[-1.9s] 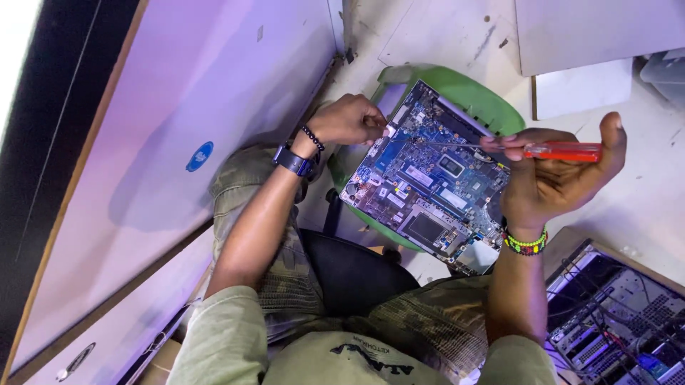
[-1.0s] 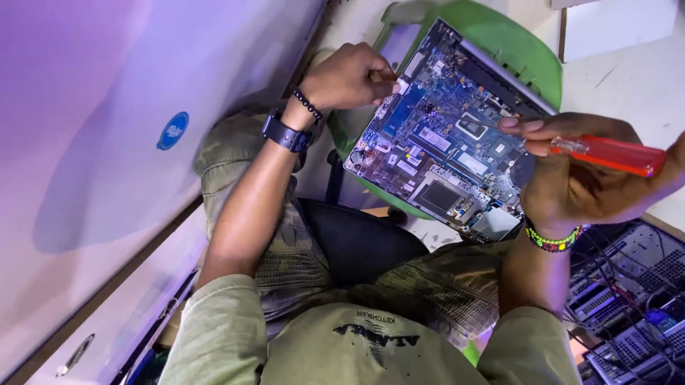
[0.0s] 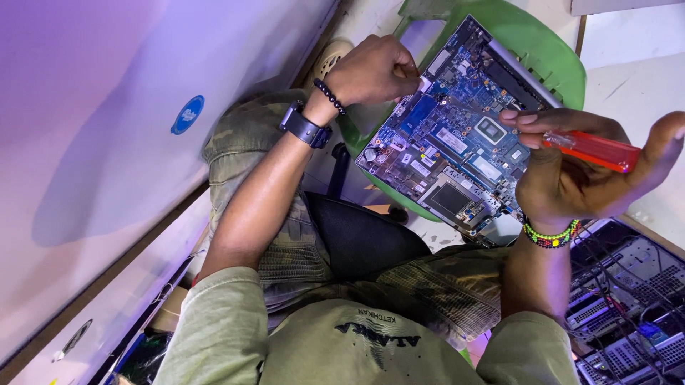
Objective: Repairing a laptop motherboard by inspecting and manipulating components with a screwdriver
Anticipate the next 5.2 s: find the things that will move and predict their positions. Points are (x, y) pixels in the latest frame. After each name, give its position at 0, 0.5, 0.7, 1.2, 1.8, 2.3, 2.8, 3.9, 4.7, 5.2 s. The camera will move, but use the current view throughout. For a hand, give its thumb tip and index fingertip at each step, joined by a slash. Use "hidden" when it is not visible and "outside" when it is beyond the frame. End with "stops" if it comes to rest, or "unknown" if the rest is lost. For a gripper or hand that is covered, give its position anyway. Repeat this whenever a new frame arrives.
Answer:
red-handled screwdriver: (551, 139) (545, 143) (541, 142) (504, 161) (499, 150) (490, 134) (492, 133) (501, 140) (531, 170) (616, 176)
left hand: (419, 84)/(411, 84) (423, 85)/(414, 84) (423, 85)/(414, 85) (433, 111)/(454, 85) (446, 129)/(464, 119) (449, 110)/(476, 107) (443, 110)/(461, 110) (494, 139)/(517, 115) (515, 130)/(502, 154) (447, 76)/(459, 45)
right hand: (553, 120)/(677, 124) (556, 125)/(648, 138) (547, 122)/(638, 136) (577, 174)/(504, 168) (462, 135)/(509, 116) (491, 123)/(484, 126) (478, 120)/(488, 124) (507, 149)/(522, 140) (525, 149)/(535, 147) (615, 155)/(599, 159)

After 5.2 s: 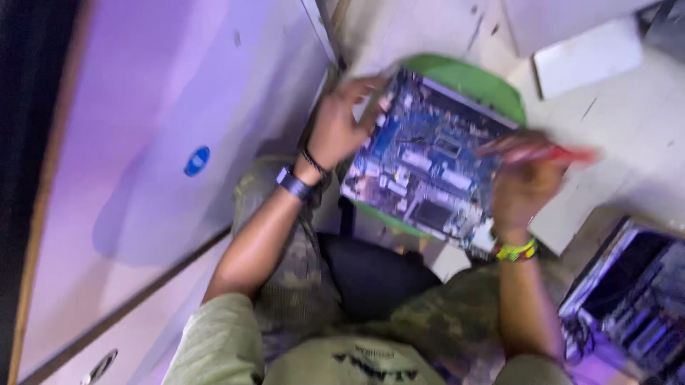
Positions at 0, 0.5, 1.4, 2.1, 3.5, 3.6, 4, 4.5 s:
red-handled screwdriver: (530, 153) (586, 107) (437, 157) (440, 139) (417, 129) (416, 128) (415, 129) (410, 140)
left hand: (382, 108)/(384, 85) (370, 128)/(369, 122) (378, 128)/(378, 109) (383, 119)/(377, 114) (377, 123)/(376, 112) stops
right hand: (520, 136)/(513, 143) (612, 99)/(617, 106) (447, 154)/(446, 146) (455, 136)/(492, 112) (431, 124)/(447, 110) (431, 126)/(448, 112) (428, 127)/(435, 111) (414, 131)/(415, 123)

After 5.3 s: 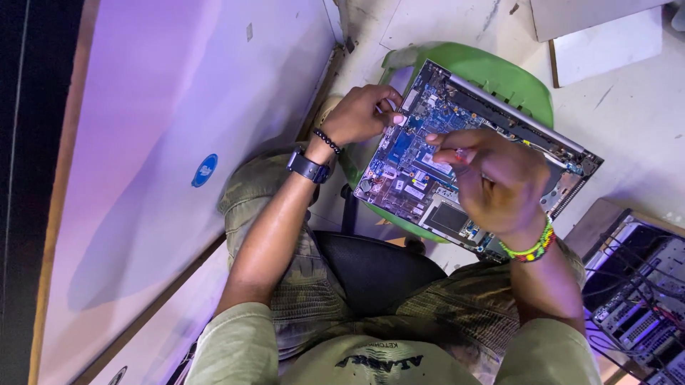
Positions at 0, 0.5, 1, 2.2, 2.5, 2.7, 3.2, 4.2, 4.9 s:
red-handled screwdriver: (462, 155) (483, 159) (452, 170) (454, 130) (455, 118) (443, 140) (466, 134) (484, 132) (498, 122)
left hand: (402, 119)/(401, 106) (398, 121)/(397, 104) (401, 122)/(411, 83) (443, 123)/(452, 140) (471, 126)/(426, 120) (459, 134)/(439, 127) (444, 155)/(462, 146) (473, 157)/(498, 114) (465, 166)/(483, 101)
right hand: (448, 150)/(463, 181) (475, 172)/(468, 150) (467, 173)/(461, 184) (472, 133)/(427, 116) (451, 172)/(478, 125) (424, 182)/(466, 138) (459, 172)/(430, 160) (543, 155)/(508, 174) (499, 125)/(545, 80)

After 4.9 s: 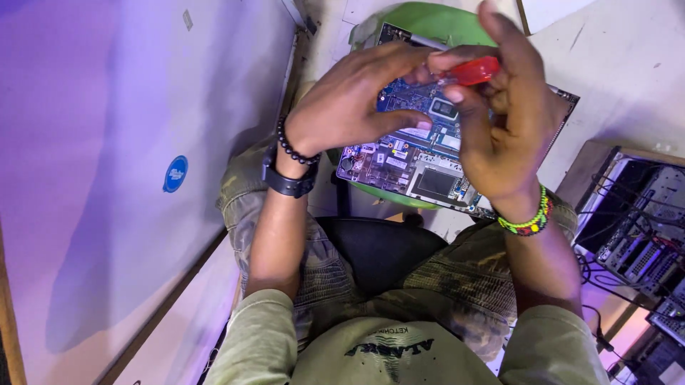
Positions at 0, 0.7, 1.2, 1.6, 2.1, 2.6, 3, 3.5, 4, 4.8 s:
red-handled screwdriver: (455, 75) (587, 92) (538, 70) (503, 70) (486, 139) (480, 142) (484, 147) (480, 141) (479, 147) (541, 70)
tiny black screw: hidden hidden hidden hidden outside outside outside outside outside (426, 110)
left hand: (433, 127)/(439, 57) (416, 84)/(422, 76) (401, 82)/(412, 76) outside outside outside outside outside outside (413, 106)/(413, 87)
right hand: (455, 77)/(490, 20) (632, 102)/(676, 76) (597, 77)/(614, 55) (543, 85)/(562, 54) (520, 141)/(531, 110) (512, 152)/(528, 129) (521, 155)/(534, 134) (517, 152)/(532, 127) (513, 161)/(528, 130) (613, 73)/(638, 47)

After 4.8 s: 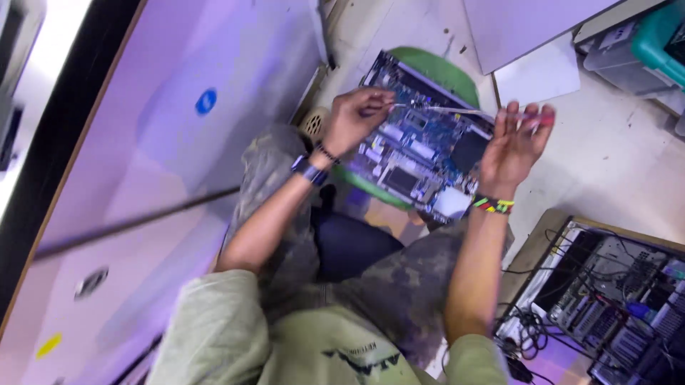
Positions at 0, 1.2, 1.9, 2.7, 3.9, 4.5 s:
red-handled screwdriver: (487, 113) (504, 73) (505, 73) (500, 71) (419, 71) (416, 72)
tiny black screw: (394, 105) (410, 59) (411, 59) hidden hidden hidden
left hand: (388, 106)/(389, 92) (407, 66)/(412, 60) (409, 67)/(414, 58) (413, 74)/(414, 48) (374, 95)/(376, 77) (374, 96)/(376, 76)
right hand: (533, 120)/(549, 106) (550, 67)/(556, 65) (549, 67)/(555, 65) (538, 65)/(538, 64) (416, 70)/(423, 67) (414, 71)/(421, 69)

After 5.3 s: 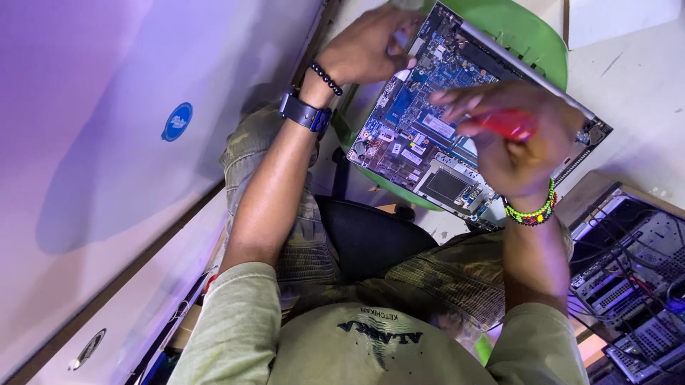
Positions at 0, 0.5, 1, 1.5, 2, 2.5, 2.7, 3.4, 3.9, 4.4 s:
red-handled screwdriver: (492, 121) (494, 113) (480, 86) (468, 107) (487, 101) (484, 117) (478, 120) (469, 123) (454, 110) (489, 106)
left hand: (413, 68)/(419, 35) (465, 107)/(463, 95) (429, 69)/(447, 83) (443, 102)/(445, 86) (427, 78)/(453, 100) (449, 102)/(469, 99) (464, 135)/(484, 103) (476, 143)/(471, 123) (449, 108)/(428, 117) (482, 98)/(458, 116)
right hand: (463, 116)/(472, 116) (452, 107)/(513, 106) (471, 82)/(494, 47) (437, 84)/(468, 87) (503, 108)/(578, 27) (490, 129)/(513, 116) (451, 122)/(507, 123) (455, 141)/(505, 106) (493, 97)/(488, 88) (480, 115)/(504, 100)

